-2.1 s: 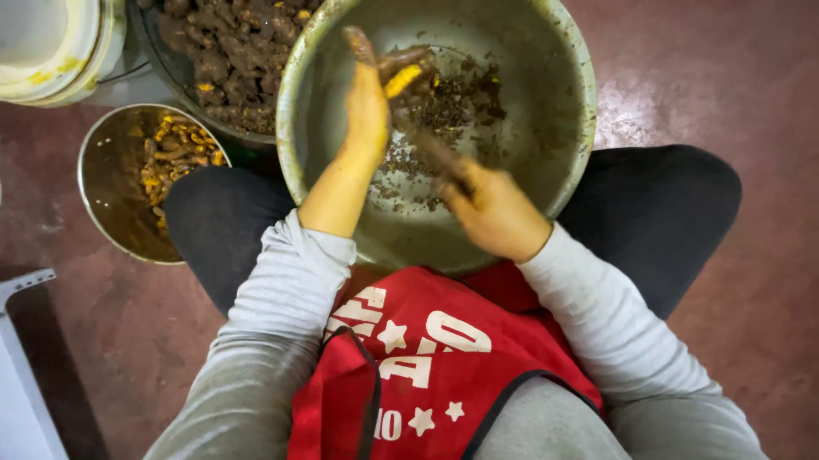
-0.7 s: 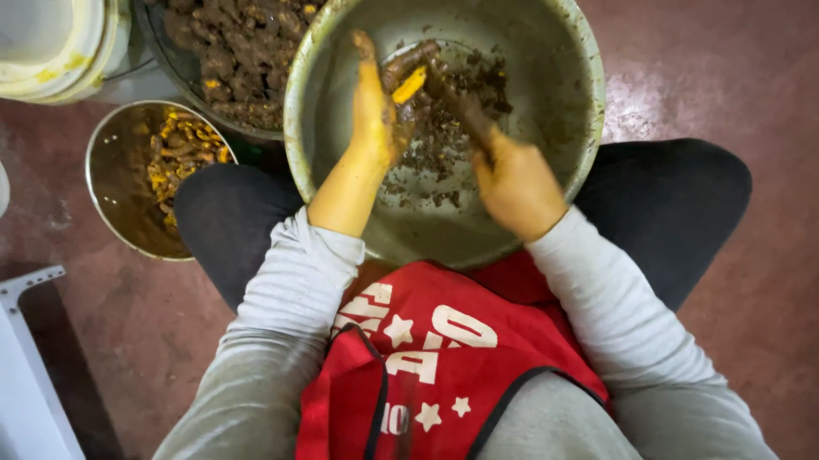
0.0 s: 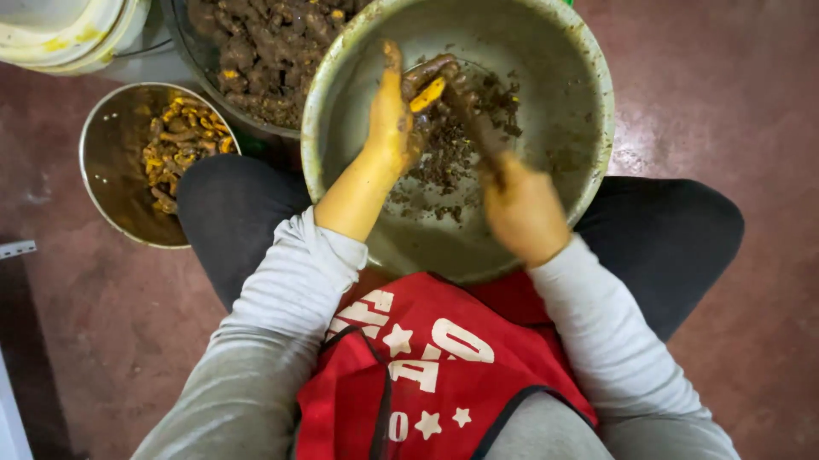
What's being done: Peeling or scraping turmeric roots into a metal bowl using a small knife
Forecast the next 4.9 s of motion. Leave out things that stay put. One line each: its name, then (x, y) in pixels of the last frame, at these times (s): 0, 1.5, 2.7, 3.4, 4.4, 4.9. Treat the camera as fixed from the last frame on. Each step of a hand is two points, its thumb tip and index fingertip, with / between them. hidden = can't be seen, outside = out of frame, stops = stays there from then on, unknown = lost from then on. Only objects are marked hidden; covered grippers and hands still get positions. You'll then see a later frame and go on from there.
small knife: (476, 125) (452, 139) (461, 131) (454, 130) (455, 140) (435, 156)
turmeric root: (426, 95) (415, 95) (436, 95) (422, 114) stops
left hand: (386, 46)/(446, 64) (384, 54)/(448, 49) (422, 81)/(418, 39) (409, 50)/(417, 46) (365, 50)/(370, 43) (355, 57)/(353, 37)
right hand: (483, 175)/(486, 165) (463, 185)/(459, 141) (477, 181)/(484, 180) (464, 175)/(470, 164) (466, 192)/(465, 150) (450, 206)/(441, 154)

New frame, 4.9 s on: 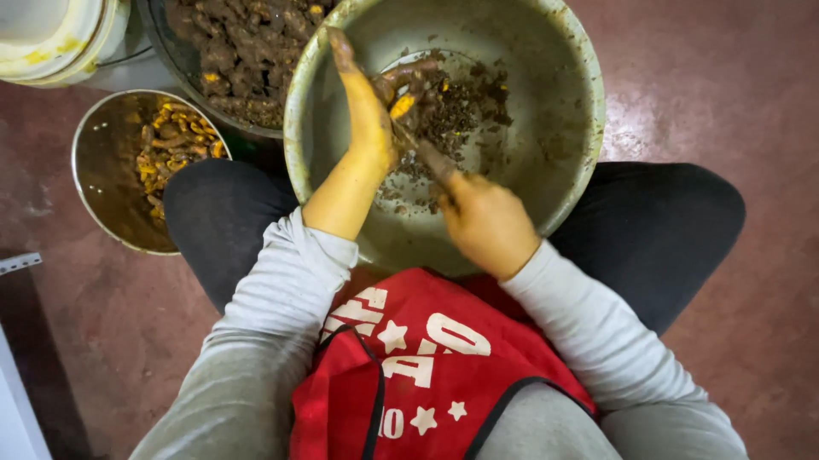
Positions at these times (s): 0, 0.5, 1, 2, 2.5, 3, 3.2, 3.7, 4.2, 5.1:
small knife: (421, 149) (417, 143) (457, 127) (425, 149) (493, 97) (451, 89) (459, 106) (436, 84) (437, 83) (455, 76)
turmeric root: (402, 106) (401, 99) (408, 106) (405, 102) (443, 95) (411, 102) (408, 97) (403, 101) (403, 99) (420, 88)
left hand: (331, 53)/(331, 31) (330, 37)/(417, 63) (354, 51)/(362, 26) (349, 42)/(418, 60) (434, 126)/(456, 68) (412, 107)/(436, 70) (409, 99)/(431, 65) (403, 94)/(432, 67) (401, 97)/(410, 78) (424, 105)/(396, 30)
right hand: (439, 199)/(426, 146) (439, 197)/(426, 147) (469, 179)/(467, 155) (450, 201)/(431, 152) (498, 138)/(501, 142) (462, 142)/(461, 125) (455, 139)/(452, 96) (454, 135)/(459, 136) (454, 141)/(457, 137) (465, 124)/(465, 91)

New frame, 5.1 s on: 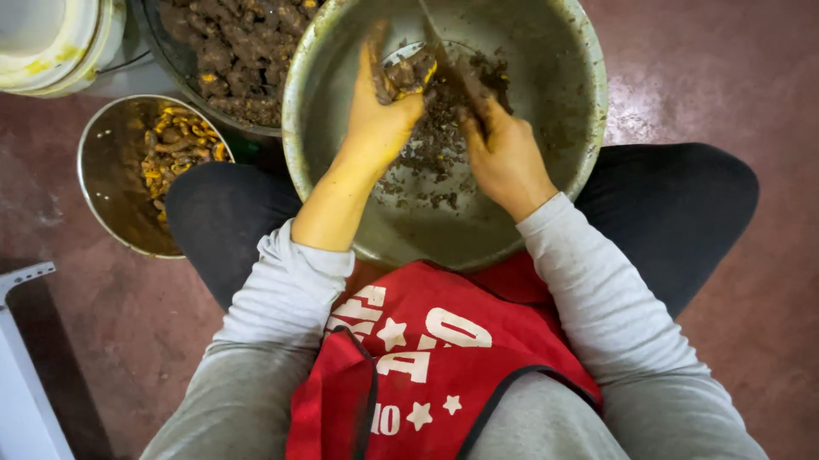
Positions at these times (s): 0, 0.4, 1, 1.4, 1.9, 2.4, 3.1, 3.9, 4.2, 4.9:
small knife: (452, 66) (451, 69) (472, 75) (474, 71) (461, 58) (444, 67) (436, 74) (525, 48) (466, 63) (433, 94)
turmeric root: (417, 80) (419, 92) (432, 94) (428, 86) (426, 75) (415, 90) (416, 88) (402, 102) (410, 105) (409, 91)
left hand: (422, 98)/(390, 23) (425, 114)/(390, 20) (429, 117)/(404, 23) (440, 103)/(398, 18) (437, 94)/(445, 45) (435, 92)/(435, 77) (452, 105)/(445, 70) (407, 100)/(444, 80) (421, 97)/(430, 83) (361, 35)/(378, 17)
right hand: (463, 115)/(463, 81) (463, 118)/(463, 83) (485, 116)/(484, 92) (483, 111)/(483, 101) (474, 110)/(476, 63) (467, 122)/(460, 83) (463, 132)/(454, 83) (534, 85)/(537, 29) (476, 106)/(480, 94) (458, 150)/(454, 111)

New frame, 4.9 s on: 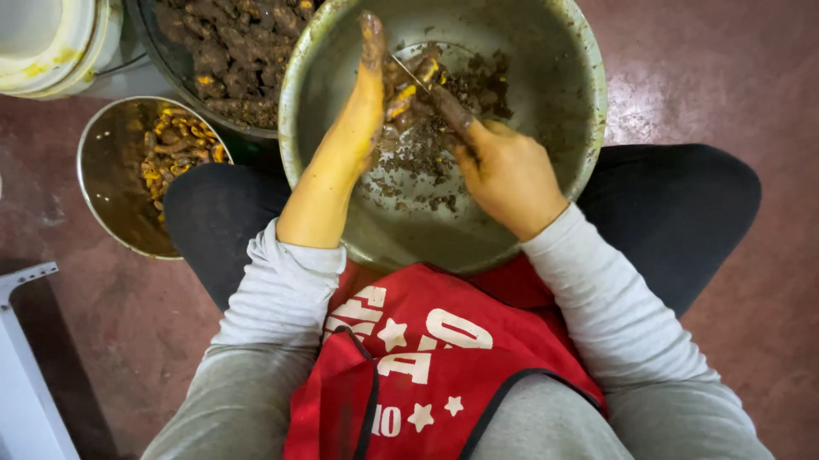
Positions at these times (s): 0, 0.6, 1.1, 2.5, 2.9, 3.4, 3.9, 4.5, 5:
small knife: (433, 95) (449, 105) (462, 81) (439, 79) (461, 63) (475, 60) (443, 73) (436, 82) (437, 87)
turmeric root: (408, 92) (420, 74) (417, 70) (421, 81) (429, 79) (421, 76) (430, 74) (443, 83) (448, 85)
left hand: (358, 37)/(377, 16) (402, 59)/(399, 115) (417, 90)/(407, 111) (413, 108)/(409, 78) (435, 95)/(425, 106) (414, 65)/(436, 77) (418, 75)/(423, 105) (430, 83)/(430, 108) (439, 85)/(429, 108)
right hand: (458, 151)/(454, 111) (460, 156)/(463, 127) (473, 136)/(470, 78) (463, 136)/(456, 85) (481, 118)/(475, 69) (486, 112)/(496, 86) (458, 123)/(475, 126) (453, 135)/(445, 122) (454, 130)/(457, 104)

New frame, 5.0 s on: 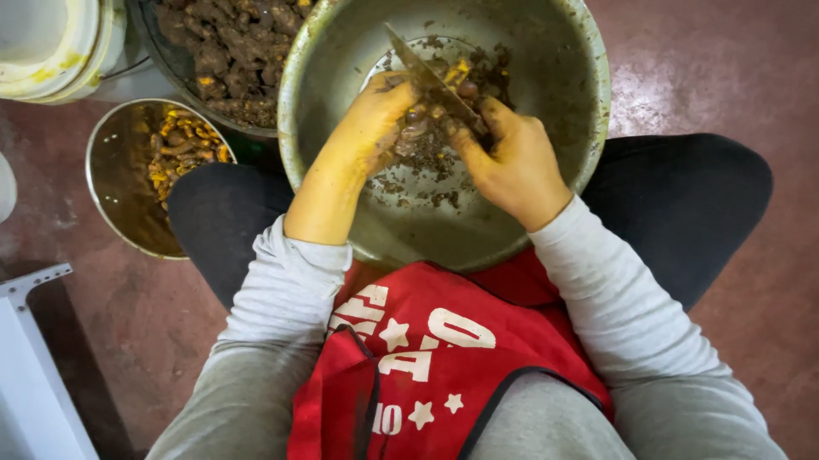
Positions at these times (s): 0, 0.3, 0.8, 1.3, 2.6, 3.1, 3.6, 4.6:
small knife: (435, 84) (453, 79) (448, 100) (454, 105) (493, 54) (476, 85) (485, 93) (487, 90)
turmeric root: (447, 82) (436, 69) (461, 90) (459, 87) (455, 87) (455, 104) (459, 104) (447, 87)
left hand: (438, 82)/(427, 106) (424, 60)/(430, 77) (428, 100)/(421, 80) (451, 90)/(460, 102) (447, 90)/(456, 68) (453, 118)/(453, 78) (454, 118)/(455, 81) (444, 101)/(445, 60)
right hand: (453, 127)/(456, 101) (463, 128)/(479, 159) (445, 136)/(457, 94) (448, 132)/(491, 146) (502, 93)/(500, 114) (458, 134)/(497, 107) (461, 133)/(498, 129) (479, 116)/(508, 142)

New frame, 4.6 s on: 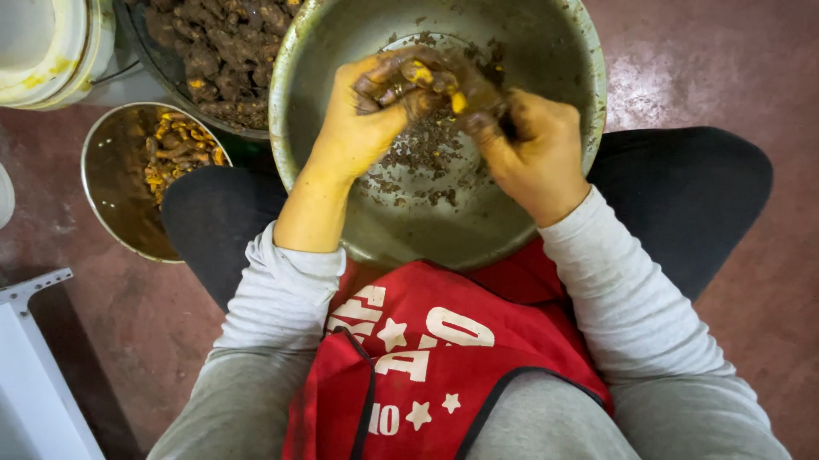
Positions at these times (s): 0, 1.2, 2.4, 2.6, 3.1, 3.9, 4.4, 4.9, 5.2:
small knife: (479, 87) (490, 58) (495, 54) (497, 59) (492, 57) (496, 52) (472, 115) (431, 140) (431, 134)
turmeric root: (438, 84) (451, 94) (454, 97) (454, 93) (453, 90) (452, 72) (442, 120) (438, 131) (442, 129)
left hand: (436, 99)/(435, 57) (439, 104)/(446, 30) (448, 117)/(449, 27) (443, 117)/(444, 25) (447, 109)/(443, 23) (440, 89)/(436, 41) (441, 91)/(456, 91) (435, 98)/(449, 106) (441, 97)/(451, 105)
right hand: (472, 113)/(502, 139) (467, 99)/(477, 79) (465, 101)/(468, 75) (468, 98)/(466, 102) (468, 95)/(486, 129) (478, 88)/(481, 104) (435, 167)/(469, 107) (440, 162)/(471, 145) (423, 174)/(479, 140)

